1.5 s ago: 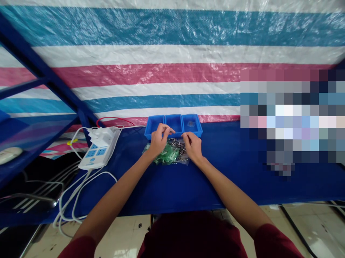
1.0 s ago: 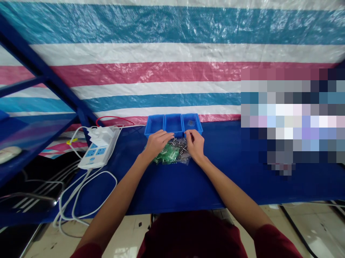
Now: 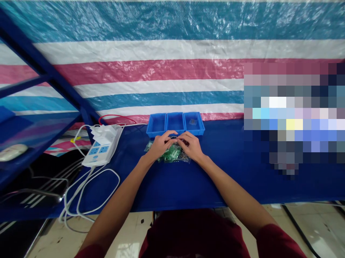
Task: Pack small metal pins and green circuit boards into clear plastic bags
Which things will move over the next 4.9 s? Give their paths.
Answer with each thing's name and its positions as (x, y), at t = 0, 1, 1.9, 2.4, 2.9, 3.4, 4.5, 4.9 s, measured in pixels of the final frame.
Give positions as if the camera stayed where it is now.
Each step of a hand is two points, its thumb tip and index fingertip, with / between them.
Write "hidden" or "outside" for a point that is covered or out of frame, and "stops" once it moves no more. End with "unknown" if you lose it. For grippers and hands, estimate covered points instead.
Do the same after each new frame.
small metal pin strip: hidden hidden hidden (174, 135) (174, 136) (175, 132) (163, 126) (162, 126)
left hand: (177, 139)/(177, 135) (174, 137)/(172, 143) (175, 137)/(174, 139) (171, 133)/(172, 135) (173, 135)/(172, 137) (171, 134)/(175, 131) (158, 131)/(160, 131) (160, 126)/(158, 125)
right hand: (178, 140)/(175, 140) (179, 138)/(178, 142) (178, 139)/(178, 145) (179, 137)/(182, 146) (181, 135)/(183, 145) (183, 134)/(181, 136) (181, 136)/(176, 135) (180, 137)/(175, 138)

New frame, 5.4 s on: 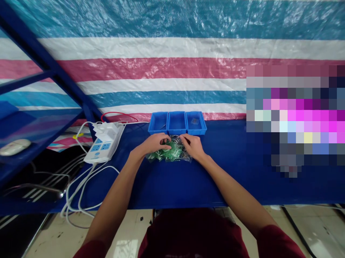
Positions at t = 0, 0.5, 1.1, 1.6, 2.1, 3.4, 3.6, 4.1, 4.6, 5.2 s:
left hand: (171, 148)/(170, 143) (172, 153)/(172, 147) (168, 147)/(170, 146) (166, 147)/(169, 145) (165, 146)/(170, 143) (170, 134)/(167, 133) (171, 134)/(166, 133) (176, 137)/(174, 134) (172, 132)/(173, 131) (173, 134)/(169, 132)

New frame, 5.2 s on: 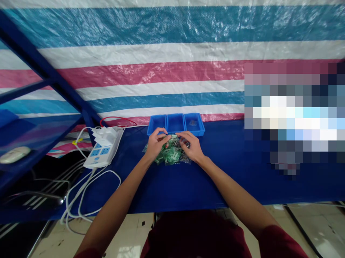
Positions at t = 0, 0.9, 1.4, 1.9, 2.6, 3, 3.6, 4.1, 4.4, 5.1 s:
small clear bag with green circuit board: (172, 138) (174, 140) (175, 136) (175, 124) stops
left hand: (172, 136)/(168, 135) (170, 135)/(170, 135) (171, 135)/(170, 140) (163, 119)/(163, 117) (170, 159)/(168, 141) (174, 157)/(171, 140) (176, 155)/(172, 139) (176, 153)/(174, 139) (176, 152)/(174, 138) (169, 145)/(169, 136)
right hand: (180, 141)/(175, 136) (178, 142)/(175, 139) (181, 136)/(179, 139) (185, 134)/(182, 136) (182, 165)/(179, 139) (182, 165)/(180, 138) (180, 164)/(180, 138) (179, 162)/(180, 139) unknown

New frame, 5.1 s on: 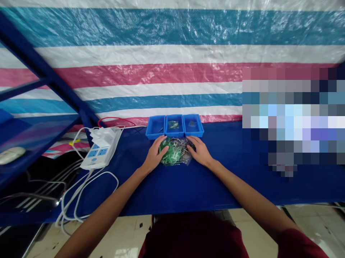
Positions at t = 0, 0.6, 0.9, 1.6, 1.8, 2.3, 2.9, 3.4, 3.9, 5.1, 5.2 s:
left hand: (167, 147)/(167, 137) (170, 131)/(172, 131) (166, 131)/(169, 131) (175, 141)/(174, 141) (173, 140)/(174, 141) (174, 132)/(174, 138) (174, 141)/(174, 144) (171, 137)/(174, 137) (173, 140)/(173, 138) (174, 141)/(173, 144) (169, 137)/(170, 140)
right hand: (188, 146)/(185, 138) (176, 136)/(179, 138) (178, 136)/(177, 138) (180, 135)/(179, 136) (179, 135)/(177, 137) (177, 134)/(175, 136) (178, 138)/(177, 143) (181, 137)/(181, 144) (182, 137)/(182, 144) (179, 139)/(179, 145) (180, 139)/(181, 148)

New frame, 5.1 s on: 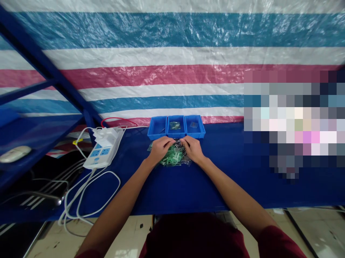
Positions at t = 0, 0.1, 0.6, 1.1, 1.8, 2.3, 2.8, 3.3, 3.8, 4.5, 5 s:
left hand: (175, 142)/(175, 144) (171, 138)/(172, 140) (163, 132)/(159, 139) (174, 143)/(173, 142) (174, 144)/(173, 143) (174, 144)/(173, 143) (173, 143)/(173, 143) (172, 143)/(173, 143) (173, 140)/(173, 140) (172, 139)/(174, 139) (172, 140)/(172, 143)
right hand: (181, 139)/(181, 146) (181, 139)/(182, 149) (180, 139)/(182, 146) (178, 146)/(180, 148) (180, 145)/(180, 147) (180, 144)/(179, 146) (178, 142)/(179, 142) (180, 143)/(179, 144) (184, 135)/(182, 136) (179, 137)/(178, 138) (179, 139)/(176, 142)

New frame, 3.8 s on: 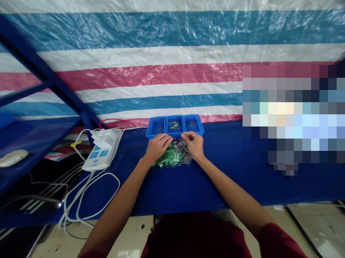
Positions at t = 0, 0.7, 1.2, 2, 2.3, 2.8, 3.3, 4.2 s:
right hand: (182, 135)/(181, 135) (178, 137)/(177, 138) (177, 138)/(175, 142) (178, 137)/(179, 147) (180, 136)/(180, 146) (180, 136)/(180, 146) (179, 137)/(180, 144) (180, 137)/(179, 141)

